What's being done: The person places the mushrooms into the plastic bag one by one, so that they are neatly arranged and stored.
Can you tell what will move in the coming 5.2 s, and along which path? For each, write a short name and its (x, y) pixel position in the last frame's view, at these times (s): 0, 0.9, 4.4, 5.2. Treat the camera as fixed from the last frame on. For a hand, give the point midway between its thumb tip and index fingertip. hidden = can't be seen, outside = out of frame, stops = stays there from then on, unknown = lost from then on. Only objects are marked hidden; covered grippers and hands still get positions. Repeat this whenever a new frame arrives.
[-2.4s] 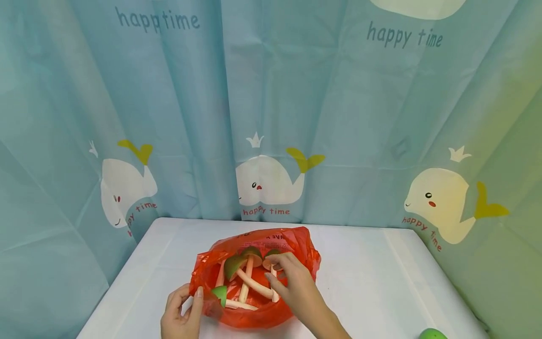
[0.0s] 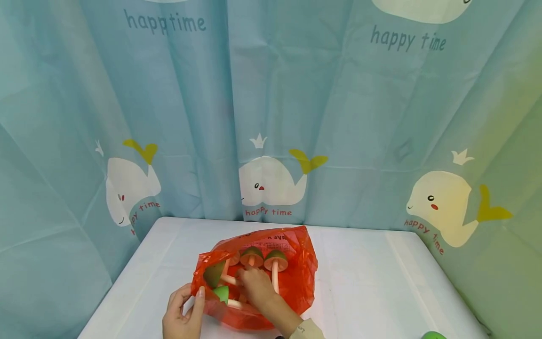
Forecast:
green-capped toy mushroom: (434, 336) (434, 336) (392, 313) (328, 288)
right hand: (239, 284) (240, 270) (396, 335) (337, 303)

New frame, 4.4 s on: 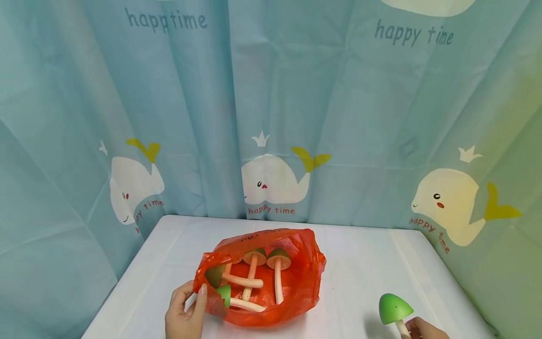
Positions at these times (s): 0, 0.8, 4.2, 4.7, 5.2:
green-capped toy mushroom: (396, 313) (331, 288) hidden (234, 265) hidden
left hand: (202, 287) (201, 286) (192, 291) (186, 290) unknown
right hand: (400, 335) (340, 303) unknown

